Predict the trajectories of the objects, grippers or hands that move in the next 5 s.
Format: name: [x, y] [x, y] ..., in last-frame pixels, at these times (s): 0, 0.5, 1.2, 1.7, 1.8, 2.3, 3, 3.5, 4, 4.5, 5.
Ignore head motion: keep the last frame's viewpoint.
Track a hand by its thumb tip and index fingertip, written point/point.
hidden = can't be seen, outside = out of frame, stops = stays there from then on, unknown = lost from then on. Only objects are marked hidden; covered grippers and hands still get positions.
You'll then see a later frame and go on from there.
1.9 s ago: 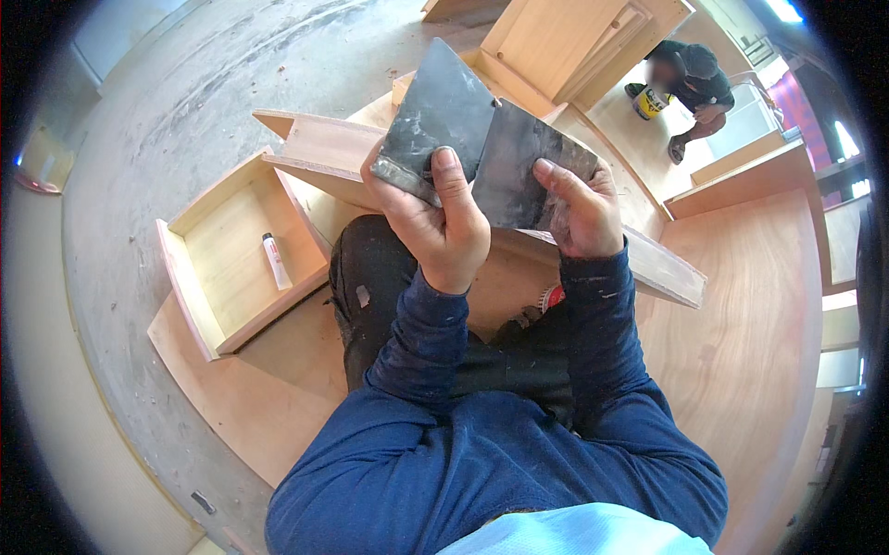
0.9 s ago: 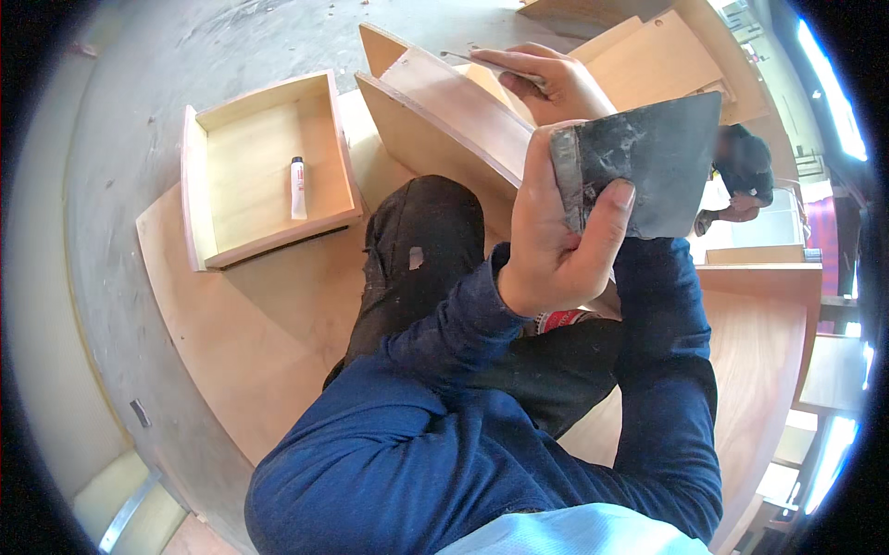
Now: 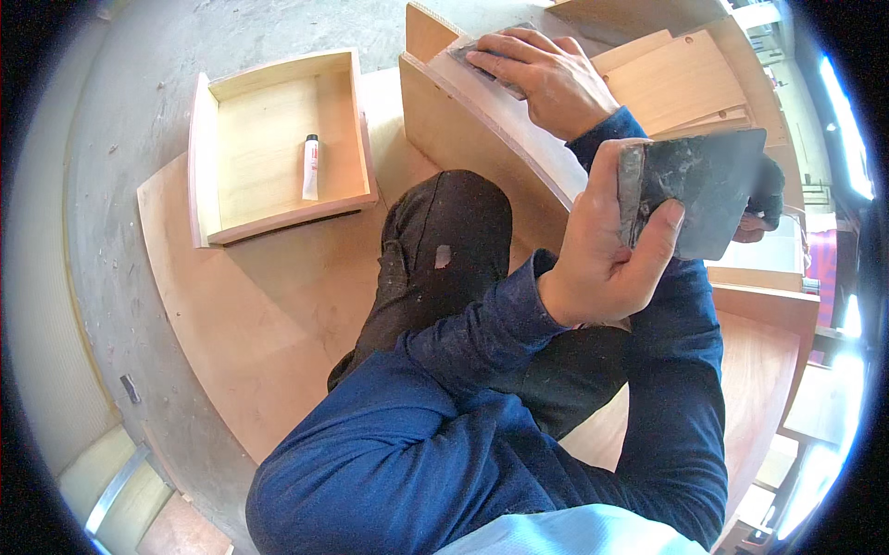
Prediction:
dark metal scraper with thick grip edge: [690, 191] [688, 192] [691, 191] [651, 168] [631, 149] [633, 175] [647, 199] [663, 246] [615, 194] [579, 222] [604, 187]
thin flat steel scraper: [497, 58] [495, 60] [498, 61] [608, 77] [619, 92] [680, 207] [673, 305] [679, 298] [665, 297] [698, 258] [629, 274]
left hand: [673, 210]/[660, 154] [663, 204]/[644, 151] [665, 207]/[648, 150] [645, 198]/[626, 146] [637, 173]/[603, 126] [641, 187]/[617, 149] [646, 215]/[619, 159] [656, 260]/[652, 221] [617, 196]/[644, 212] [586, 226]/[613, 236] [593, 221]/[617, 232]
right hand: [529, 73]/[473, 56] [520, 67]/[475, 49] [512, 75]/[473, 58] [659, 123]/[638, 102] [686, 152]/[662, 126] [676, 253]/[681, 209] [648, 329]/[665, 308] [649, 315]/[672, 295] [634, 350]/[652, 323] [665, 295]/[689, 272] [593, 316]/[607, 293]

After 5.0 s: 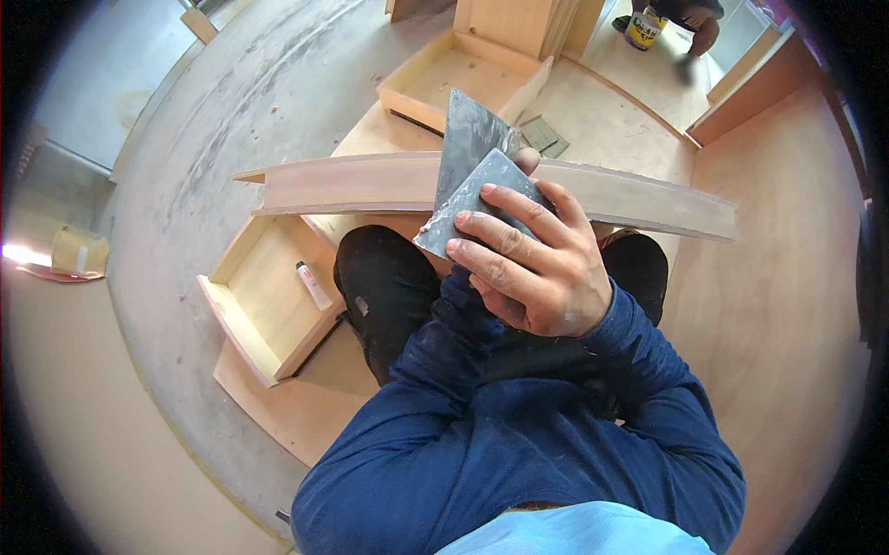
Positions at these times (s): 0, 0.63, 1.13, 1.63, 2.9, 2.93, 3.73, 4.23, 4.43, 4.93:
dark metal scraper with thick grip edge: [469, 139] [459, 144] [502, 136] [505, 144] [514, 147] [515, 147] [529, 150] [534, 152] [528, 156] [519, 157]
thin flat steel scraper: [482, 208] [630, 131] [584, 195] [584, 190] [595, 166] [595, 168] [600, 173] [641, 134] [623, 152] [585, 160]
left hand: [485, 173]/[520, 159] [443, 146]/[459, 138] [492, 147]/[485, 128] [520, 167]/[503, 144] [521, 156]/[510, 140] [522, 157]/[512, 142] [531, 159]/[510, 137] [530, 162]/[511, 141] [534, 168]/[517, 149] [532, 168]/[515, 150]
right hand: [486, 268]/[459, 246] [650, 145]/[641, 122] [597, 174]/[606, 141] [586, 163]/[600, 151] [579, 171]/[577, 159] [578, 173]/[574, 160] [624, 204]/[591, 131] [643, 163]/[644, 133] [594, 177]/[613, 151] [564, 186]/[578, 151]

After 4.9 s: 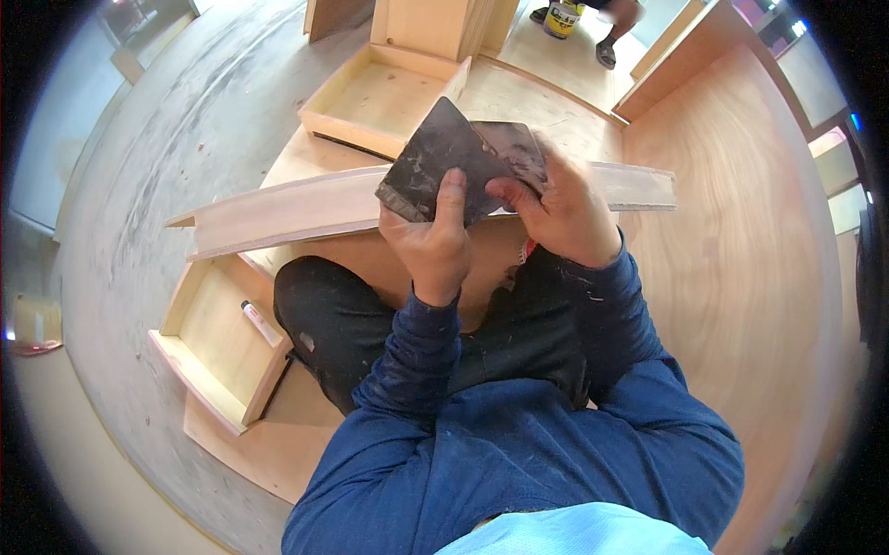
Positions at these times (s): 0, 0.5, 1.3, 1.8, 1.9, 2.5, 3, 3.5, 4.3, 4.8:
dark metal scraper with thick grip edge: [442, 162] [471, 174] [414, 148] [437, 179] [444, 197] [422, 161] [404, 159] [380, 154] [392, 160] [388, 159]
thin flat steel scraper: [510, 155] [528, 198] [498, 208] [517, 195] [545, 176] [522, 158] [495, 204] [511, 189] [541, 131] [469, 151]
left hand: [456, 171]/[438, 156] [483, 185]/[469, 169] [414, 162]/[401, 151] [441, 193]/[431, 184] [449, 205]/[440, 193] [443, 175]/[415, 153] [423, 169]/[396, 153] [387, 167]/[360, 151] [403, 167]/[386, 148] [393, 167]/[370, 149]
right hand: [491, 184]/[501, 147] [519, 212]/[519, 184] [493, 219]/[494, 191] [524, 188]/[515, 172] [559, 160]/[549, 143] [496, 174]/[510, 140] [494, 212]/[478, 180] [527, 196]/[521, 148] [553, 137]/[557, 107] [480, 173]/[480, 151]

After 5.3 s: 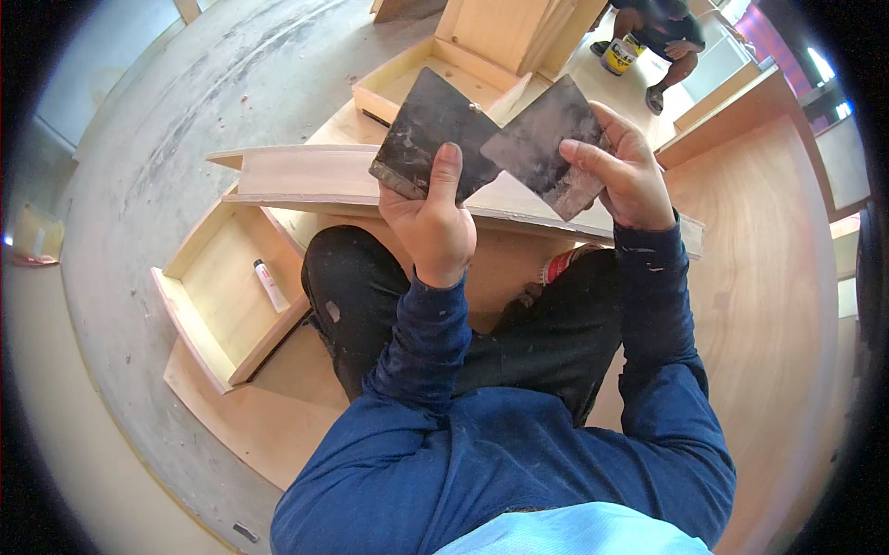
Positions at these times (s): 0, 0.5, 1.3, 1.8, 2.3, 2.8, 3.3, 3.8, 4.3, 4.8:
dark metal scraper with thick grip edge: [435, 137] [445, 133] [446, 138] [437, 141] [475, 163] [540, 230] [549, 244] [553, 283] [534, 296] [541, 305]
thin flat steel scraper: [551, 146] [543, 158] [573, 114] [713, 293] [658, 350] [635, 350] [627, 356] [616, 352] [627, 330] hidden
left hand: [447, 144]/[418, 124] [456, 138]/[438, 124] [446, 140]/[415, 126] [439, 135]/[408, 112] [484, 168]/[452, 129] [543, 236]/[528, 196] [553, 257]/[539, 211] [552, 291]/[545, 255] [531, 304]/[526, 271] [540, 314]/[536, 281]
right hand: [567, 150]/[559, 109] [566, 147]/[529, 82] [572, 132]/[592, 112] [709, 309]/[725, 283] [657, 357]/[663, 352] [637, 353]/[646, 349] [629, 358]/[635, 354] [617, 354]/[621, 350] [624, 334]/[629, 327] [565, 273]/[566, 268]

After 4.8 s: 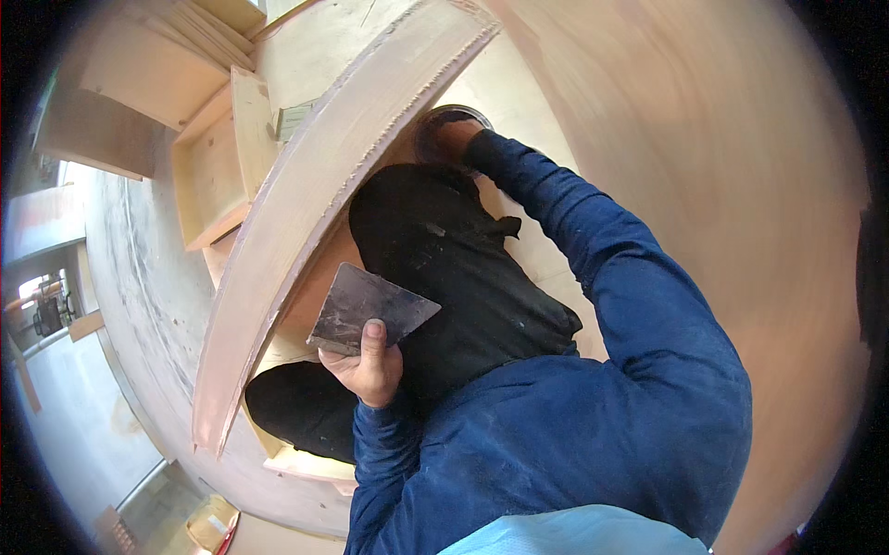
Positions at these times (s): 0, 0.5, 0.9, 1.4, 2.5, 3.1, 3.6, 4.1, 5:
dark metal scraper with thick grip edge: [369, 311] [364, 311] [360, 309] [395, 255] [475, 152] [475, 162] [468, 166] [474, 172] [469, 181]
thin flat steel scraper: hidden hidden hidden hidden [533, 155] [579, 139] [554, 144] hidden hidden
left hand: [375, 321]/[343, 302] [372, 324]/[341, 304] [365, 322]/[336, 304] [378, 270]/[370, 248] [456, 152]/[447, 123] [462, 168]/[445, 130] [450, 176]/[436, 134] [444, 183]/[443, 146] [456, 187]/[452, 148]
right hand: [436, 153]/[435, 145] [417, 159]/[419, 152] [428, 151]/[423, 141] [481, 140]/[470, 124] [549, 182]/[527, 158] [617, 142]/[592, 111] [560, 161]/[546, 134] [531, 176]/[527, 166] [530, 175]/[530, 167]

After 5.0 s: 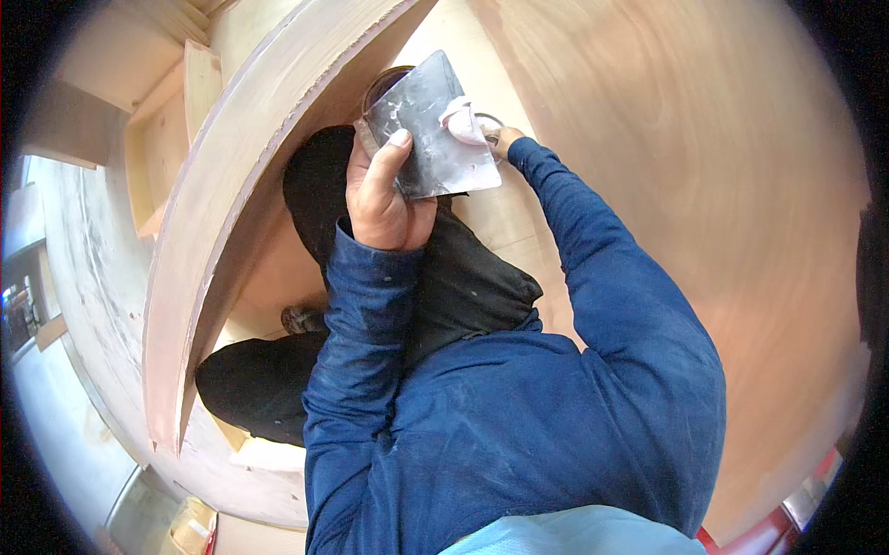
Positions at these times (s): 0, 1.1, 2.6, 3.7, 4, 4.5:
dark metal scraper with thick grip edge: [431, 128] [427, 122] [451, 121] [367, 123] [334, 151] [312, 154]
thin flat steel scraper: hidden hidden [549, 143] [524, 110] [457, 151] [413, 150]
left hand: [415, 132]/[414, 95] [396, 126]/[393, 88] [427, 122]/[429, 79] [344, 136]/[323, 89] [320, 163]/[288, 118] [291, 164]/[264, 131]
right hand: [496, 144]/[496, 136] [507, 172]/[498, 163] [547, 160]/[545, 136] [530, 162]/[492, 142] [493, 184]/[435, 172] [460, 188]/[388, 193]

